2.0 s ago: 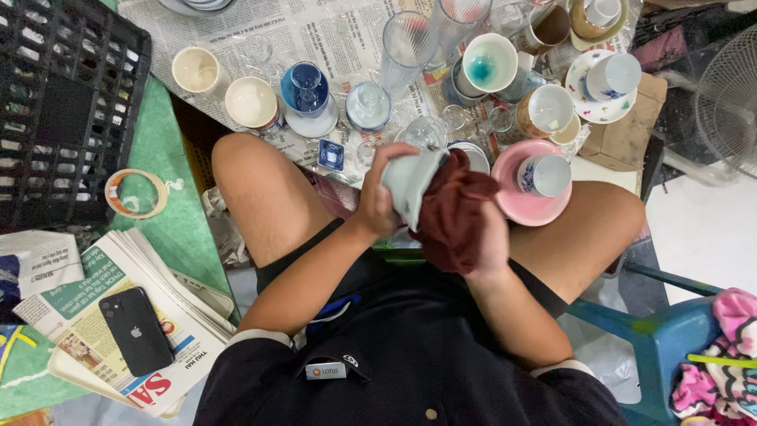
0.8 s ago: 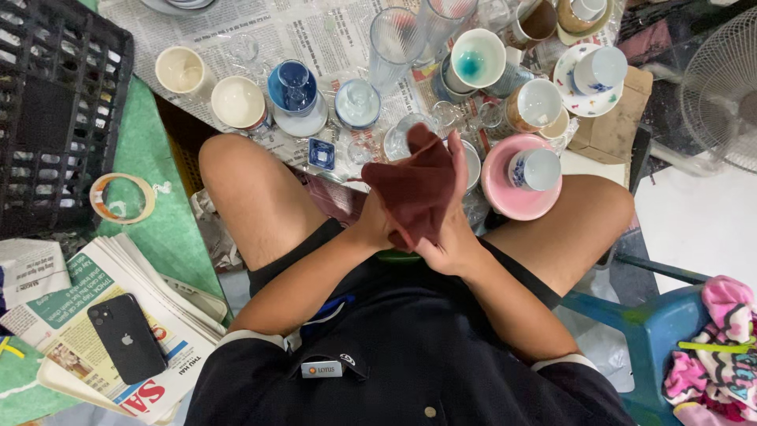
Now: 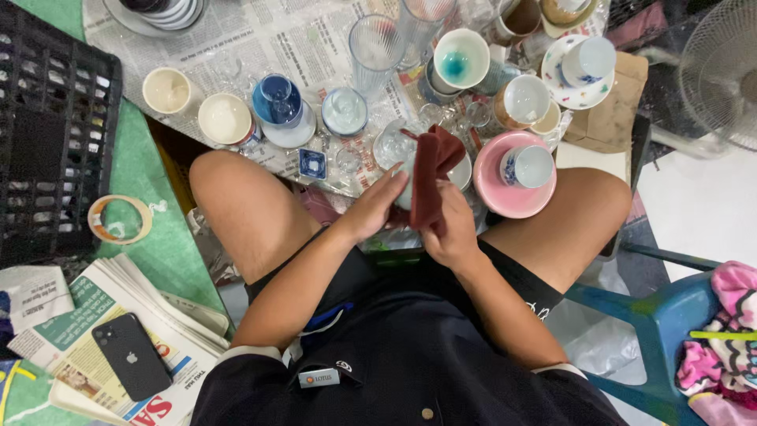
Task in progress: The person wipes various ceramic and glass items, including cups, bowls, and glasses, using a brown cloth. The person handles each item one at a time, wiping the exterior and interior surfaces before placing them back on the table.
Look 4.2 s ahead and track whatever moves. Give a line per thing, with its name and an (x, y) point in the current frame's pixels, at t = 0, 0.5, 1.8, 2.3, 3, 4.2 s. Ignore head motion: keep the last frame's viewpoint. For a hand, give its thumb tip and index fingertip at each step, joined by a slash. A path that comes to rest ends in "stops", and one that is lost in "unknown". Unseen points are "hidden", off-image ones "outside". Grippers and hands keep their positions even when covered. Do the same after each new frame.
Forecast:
brown cloth: (432, 175) (453, 191) (480, 194) (487, 189) (447, 221) (408, 232)
light blue floral ceramic bowl: (406, 187) (430, 185) (450, 186) (433, 204) (426, 181) (308, 13)
left hand: (401, 176)/(419, 164) (432, 224)/(434, 159) (442, 229)/(447, 166) (434, 247)/(424, 162) (436, 220)/(444, 119) (309, 41)/outside
right hand: (422, 223)/(417, 198) (446, 210)/(451, 158) (479, 202)/(472, 175) (455, 205)/(464, 178) (450, 200)/(441, 176) (434, 231)/(410, 219)

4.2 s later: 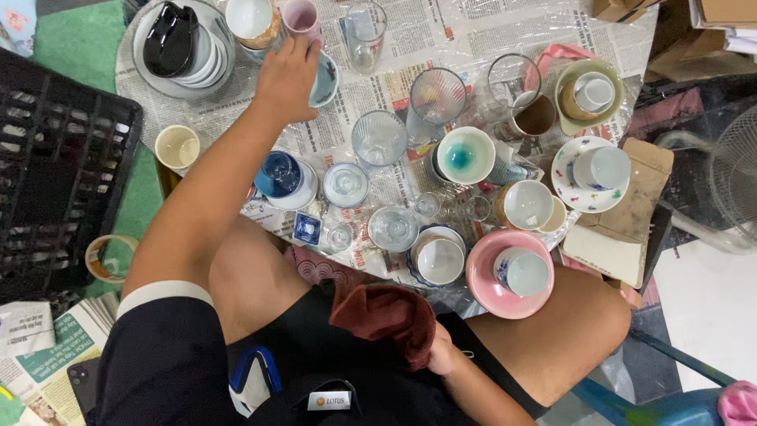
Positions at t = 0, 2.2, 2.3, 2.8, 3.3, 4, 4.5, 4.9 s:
brown cloth: (388, 317) (380, 320) (382, 318) (380, 316) (394, 336) (407, 345) (422, 298) (437, 318)
light blue floral ceramic bowl: (317, 79) (295, 92) stops
small clear stemmed glass: (223, 164) (223, 164) (223, 164) (223, 164) (181, 116) (388, 324) (395, 297) (404, 292)
left hand: (313, 111)/(314, 39) (303, 43)/(301, 32) (284, 93)/(285, 67) (246, 142)/(224, 112) (189, 117)/(162, 91) (393, 345)/(384, 320) (408, 307)/(387, 293) (406, 276)/(399, 280)
right hand: (414, 323)/(393, 301) (408, 321)/(393, 302) (411, 316)/(393, 299) (410, 302)/(384, 293) (394, 319)/(362, 304) (406, 325)/(395, 325) (409, 307)/(414, 294) (404, 323)/(432, 273)

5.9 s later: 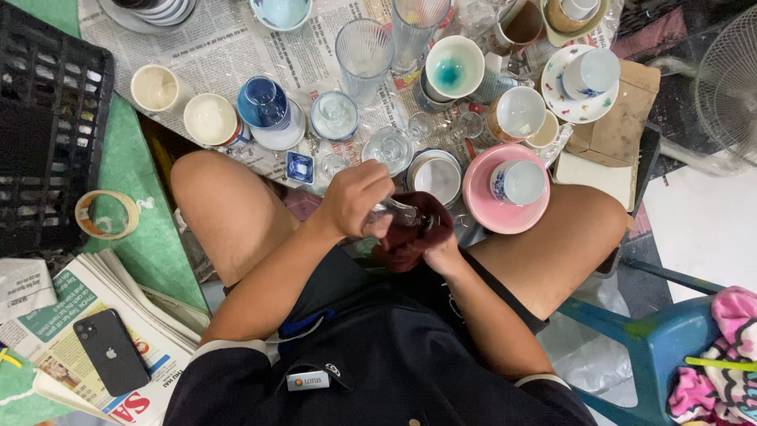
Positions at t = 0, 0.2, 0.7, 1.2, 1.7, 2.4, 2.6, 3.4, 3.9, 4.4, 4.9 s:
brown cloth: (414, 234) (412, 238) (398, 228) (408, 234) (424, 220) (434, 228) (434, 237) (417, 228) (415, 227) (416, 225) (430, 212)
small clear stemmed glass: (400, 213) (401, 213) (393, 212) (399, 207) (396, 197) (420, 212) (410, 216) (392, 214) (393, 212) (393, 212) (385, 212)
left hand: (394, 218)/(377, 198) (377, 192)/(378, 192) (384, 195)/(375, 189) (407, 209)/(399, 193) (407, 204)/(402, 189) (405, 205)/(406, 188) (390, 237)/(395, 204) outside unknown
right hand: (407, 229)/(405, 207) (429, 228)/(418, 203) (413, 230)/(398, 205) (406, 230)/(409, 219) (418, 231)/(420, 205) (456, 207)/(428, 192) (455, 210)/(431, 200) (434, 211)/(418, 195) (436, 209)/(415, 192) (433, 211)/(413, 194) (440, 216)/(424, 209)

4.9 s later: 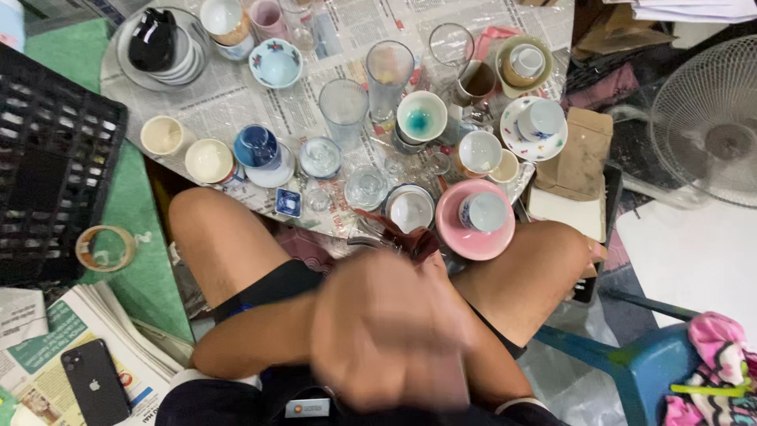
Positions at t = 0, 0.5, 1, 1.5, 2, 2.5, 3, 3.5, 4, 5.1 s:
brown cloth: (414, 243) (412, 269) (396, 259) (383, 281) (370, 302) (404, 258) (417, 252) (425, 243) (422, 245) (393, 238)
small clear stemmed glass: (373, 243) (385, 259) (376, 246) (381, 245) (386, 243) (392, 241) (395, 243) (403, 257) (424, 284) (367, 237)
left hand: (412, 320)/(433, 295) (379, 261)/(373, 242) (371, 215)/(374, 233) (392, 270)/(385, 255) (382, 269)/(376, 255) (387, 226)/(392, 232) (389, 239)/(388, 234) (404, 279)/(397, 254) (418, 279)/(421, 261) (372, 249)/(376, 225)
right hand: (423, 245)/(409, 240) (417, 250)/(408, 249) (393, 272)/(409, 240) (382, 286)/(383, 274) (383, 283)/(369, 278) (401, 260)/(413, 246) (433, 239)/(429, 236) (441, 241)/(425, 232) (422, 238)/(409, 238) (404, 244)/(387, 212)

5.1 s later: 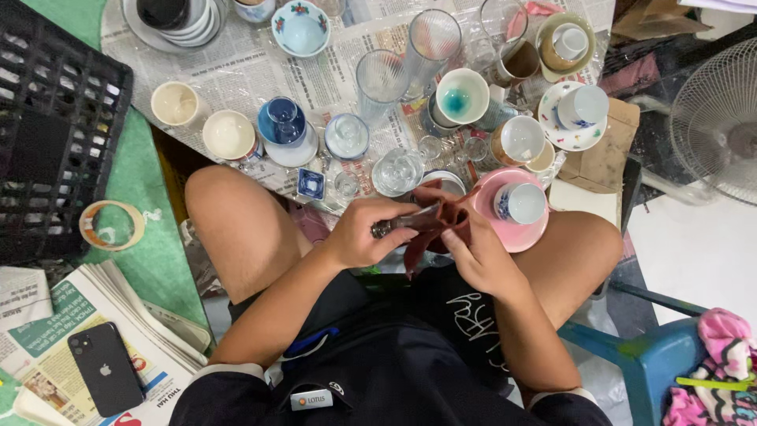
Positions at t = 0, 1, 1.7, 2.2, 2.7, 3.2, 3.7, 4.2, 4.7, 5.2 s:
brown cloth: (435, 225) (388, 237) (412, 274) (418, 242) (430, 237) (434, 246) (435, 256) (427, 246) (419, 293) (425, 247)
small clear stemmed glass: (405, 222) (410, 191) (427, 228) (412, 224) hidden hidden hidden (408, 230) hidden hidden
left hand: (410, 235)/(415, 210) (428, 231)/(430, 202) (412, 233)/(417, 220) (426, 223)/(417, 208) (417, 207)/(426, 206) (425, 229)/(418, 221) (419, 244)/(417, 232) (405, 208)/(410, 219) (415, 261)/(417, 247) (410, 215)/(405, 217)
right hand: (447, 232)/(429, 197) (401, 249)/(416, 193) (430, 261)/(419, 235) (416, 244)/(421, 214) (428, 253)/(436, 231) (453, 226)/(449, 217) (475, 213)/(422, 216) (465, 222)/(433, 211) (414, 284)/(398, 266) (411, 252)/(423, 222)

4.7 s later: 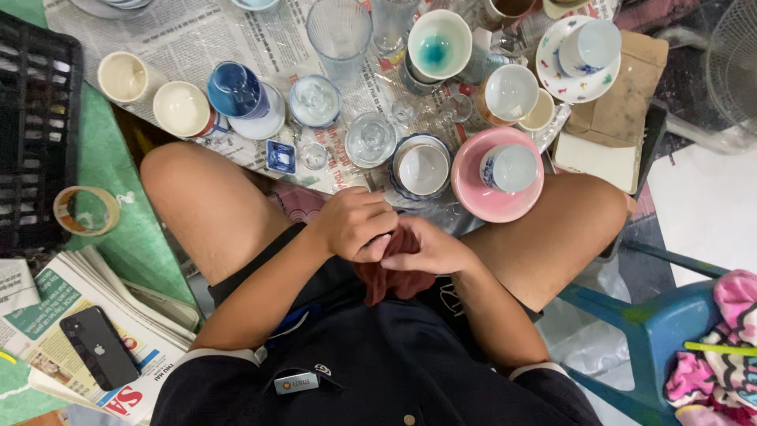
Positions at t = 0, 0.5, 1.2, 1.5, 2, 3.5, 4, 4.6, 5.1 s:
brown cloth: (394, 270) (397, 222) (404, 231) (411, 240) (411, 260) (365, 260) (366, 259) (370, 253) (361, 256)
small clear stemmed glass: hidden hidden (387, 205) (380, 219) hidden hidden hidden hidden hidden
left hand: (387, 237)/(389, 222) (381, 187)/(379, 189) (386, 194)/(380, 199) (394, 216)/(385, 210) (387, 262)/(380, 244) unknown
right hand: (387, 261)/(372, 242) (384, 227)/(393, 195) (424, 202)/(412, 197) (436, 198)/(413, 207) (405, 199)/(371, 212) (342, 245)/(341, 245) (339, 254)/(346, 240) (342, 253)/(345, 237) (352, 266)/(347, 242)

